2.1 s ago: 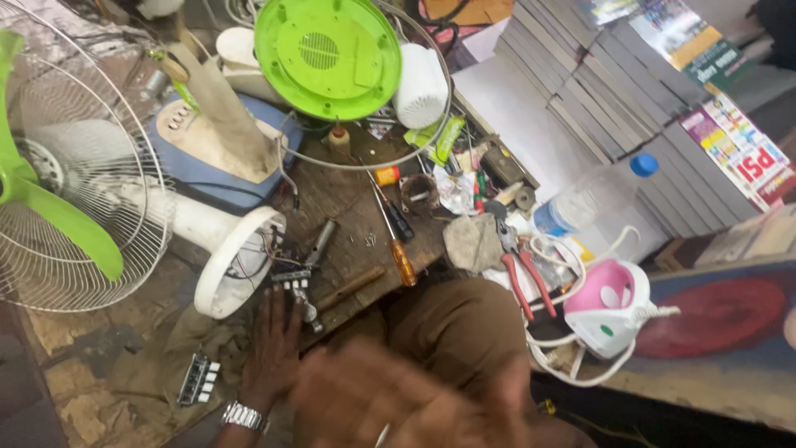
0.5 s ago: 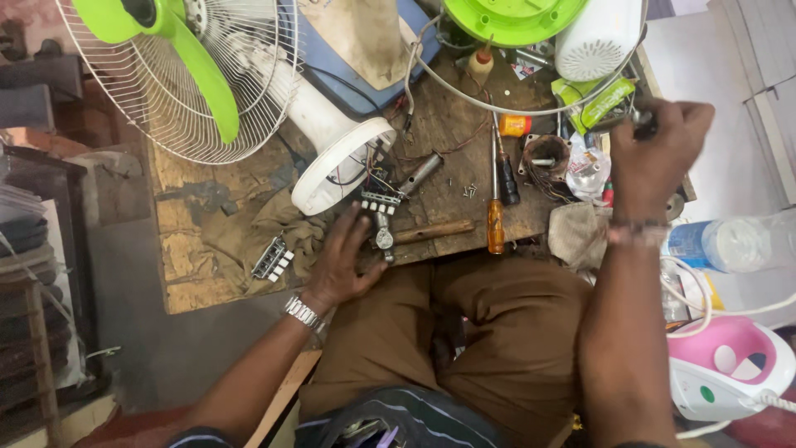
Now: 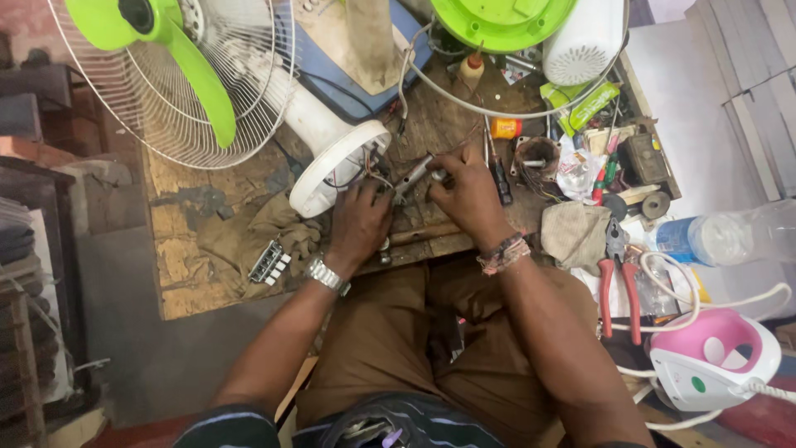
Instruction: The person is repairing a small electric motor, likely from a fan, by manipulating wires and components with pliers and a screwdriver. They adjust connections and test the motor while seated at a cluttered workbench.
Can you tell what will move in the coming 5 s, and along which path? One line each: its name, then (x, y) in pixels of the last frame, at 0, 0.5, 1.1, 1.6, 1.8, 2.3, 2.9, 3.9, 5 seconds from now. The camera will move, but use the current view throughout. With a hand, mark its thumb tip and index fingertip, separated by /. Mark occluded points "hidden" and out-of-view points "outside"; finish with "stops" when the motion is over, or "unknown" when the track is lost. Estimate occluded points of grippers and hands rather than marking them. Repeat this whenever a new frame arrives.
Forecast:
silver metal screwdriver: (439, 177) (460, 152) (439, 147) (442, 145) (447, 143) (454, 161) (465, 158) (463, 156) (455, 219)
wired push-button fan switch: (390, 189) (404, 180) (409, 180) (408, 180) (408, 181) (400, 181) stops
left hand: (390, 209)/(393, 190) (391, 187)/(404, 168) (403, 190)/(409, 169) (406, 190)/(405, 171) (407, 189)/(406, 171) (405, 189)/(406, 174) (405, 193)/(404, 174) (397, 194)/(390, 180) (391, 206)/(379, 173)
right hand: (435, 186)/(432, 164) (446, 175)/(460, 128) (431, 167)/(437, 119) (431, 165)/(439, 118) (434, 161)/(446, 115) (450, 161)/(480, 126) (457, 161)/(482, 126) (460, 159)/(485, 119) (428, 177)/(429, 185)

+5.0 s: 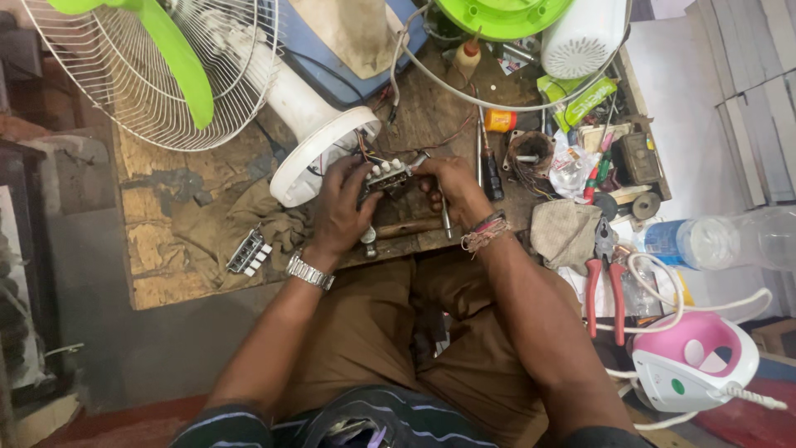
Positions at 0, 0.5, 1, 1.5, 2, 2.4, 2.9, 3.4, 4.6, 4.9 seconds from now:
silver metal screwdriver: (444, 212) (444, 213) (445, 209) (447, 212) hidden hidden hidden (449, 159) (431, 145) (430, 145)
left hand: (379, 196)/(367, 162) (372, 192)/(361, 162) (372, 196)/(364, 162) (362, 194)/(361, 167) (354, 176)/(366, 161) (364, 172)/(373, 147) (395, 185)/(373, 147) (400, 182)/(379, 145) (384, 178)/(375, 151) (385, 176)/(402, 155)
right hand: (418, 168)/(419, 176) (417, 168)/(419, 176) (421, 166)/(422, 171) (413, 175)/(417, 180) (404, 193)/(406, 193) (400, 190)/(404, 191) (402, 189)/(405, 196) (437, 170)/(443, 146) (418, 152)/(425, 131) (417, 154)/(424, 133)

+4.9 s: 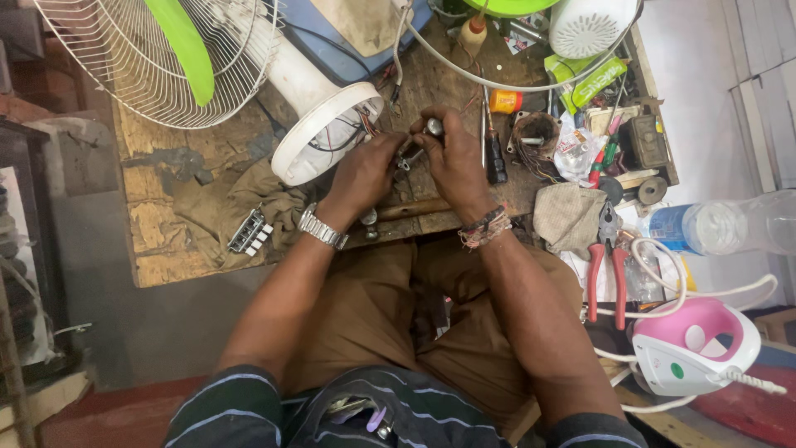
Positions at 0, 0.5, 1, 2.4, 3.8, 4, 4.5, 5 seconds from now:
silver metal screwdriver: (433, 127) (435, 128) hidden (437, 124) (430, 128) (427, 127) (409, 116) (400, 115)
left hand: (387, 159)/(405, 137) (394, 162)/(414, 141) (390, 157)/(407, 138) (396, 153)/(411, 136) (393, 159)/(409, 135) (403, 161)/(409, 136) (412, 150)/(403, 131) (406, 144)/(398, 111)
right hand: (420, 135)/(428, 114) (426, 137)/(433, 115) (424, 148)/(418, 137) (420, 131)/(430, 108) (410, 137)/(428, 112) (408, 136)/(426, 113) (446, 183)/(453, 150) (418, 200)/(412, 190)

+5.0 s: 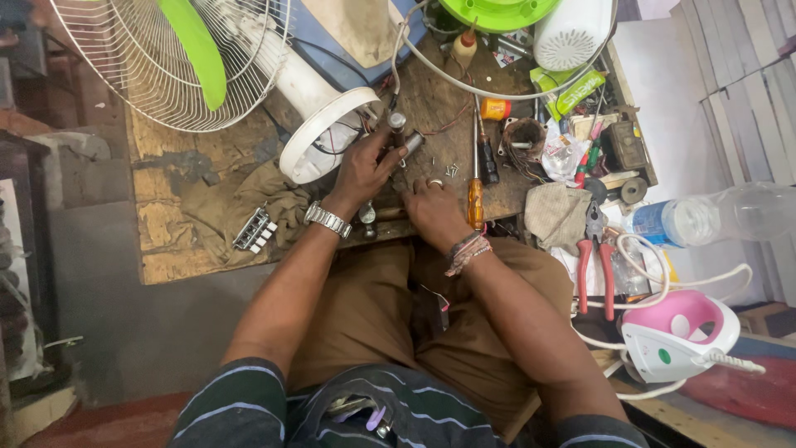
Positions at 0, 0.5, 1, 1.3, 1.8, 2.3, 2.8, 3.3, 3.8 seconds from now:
silver metal screwdriver: (397, 123) (388, 122) (391, 125) (392, 123) (395, 113) (387, 109) (397, 115) (407, 117) (431, 133)
left hand: (403, 151)/(395, 120) (402, 138)/(391, 114) (403, 138)/(395, 118) (402, 141)/(394, 116) (400, 136)/(398, 99) (394, 131)/(386, 91) (403, 141)/(395, 101) (410, 143)/(410, 100) (416, 150)/(424, 127)
right hand: (414, 205)/(408, 196) (412, 204)/(405, 194) (409, 202)/(402, 192) (409, 202)/(399, 190) (407, 203)/(401, 194) (403, 171)/(401, 156) (405, 179)/(403, 166) stops

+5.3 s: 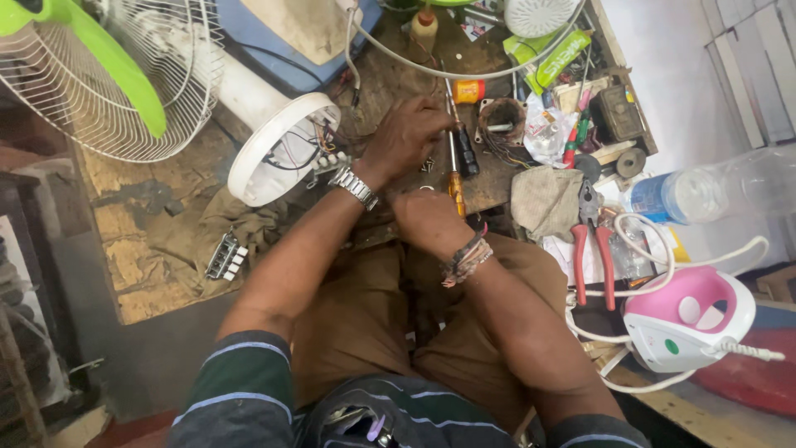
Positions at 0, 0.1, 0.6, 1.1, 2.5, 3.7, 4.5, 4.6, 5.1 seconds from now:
wired push-button fan switch: (328, 163) (328, 163) (328, 163) (331, 162) (357, 161) hidden hidden hidden hidden
small green-handled screwdriver: (582, 131) (582, 131) (582, 131) (581, 125) (320, 137) (364, 130) (356, 131) stops
left hand: (433, 139)/(451, 123) (437, 132)/(456, 124) (405, 126)/(416, 116) (345, 183)/(343, 176) (347, 143)/(341, 125) (378, 142)/(373, 122) (372, 144)/(370, 129) stops
right hand: (398, 223)/(405, 210) (393, 225)/(400, 210) (395, 209)/(400, 206) (589, 128)/(598, 118) (375, 177)/(380, 160) (382, 181)/(383, 171) (376, 171)/(382, 165) stops

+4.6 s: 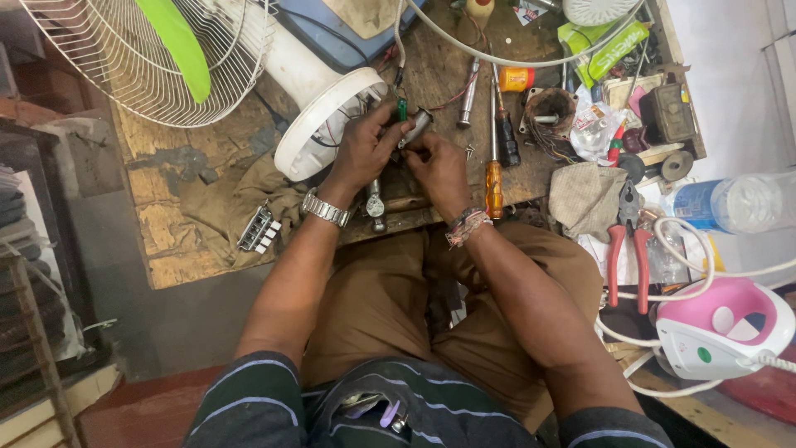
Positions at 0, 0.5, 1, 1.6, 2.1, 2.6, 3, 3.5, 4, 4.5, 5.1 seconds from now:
small green-handled screwdriver: (402, 111) (398, 113) (401, 112) (397, 114) (380, 110) (393, 112) stops
red-handled pliers: hidden hidden hidden hidden (607, 237) (628, 228) (504, 137) (464, 165) stops
left hand: (407, 125)/(407, 109) (406, 126)/(403, 114) (407, 125)/(402, 106) (401, 128)/(398, 108) (380, 123)/(379, 117) (396, 127)/(392, 115) (404, 127)/(397, 103) (403, 123)/(398, 99) (403, 125)/(398, 105) stops
right hand: (407, 154)/(413, 148) (409, 153)/(413, 146) (409, 154)/(412, 144) (435, 138)/(433, 116) (620, 235)/(631, 228) (614, 265)/(637, 247) (500, 184)/(518, 140) (472, 208)/(480, 168) stops

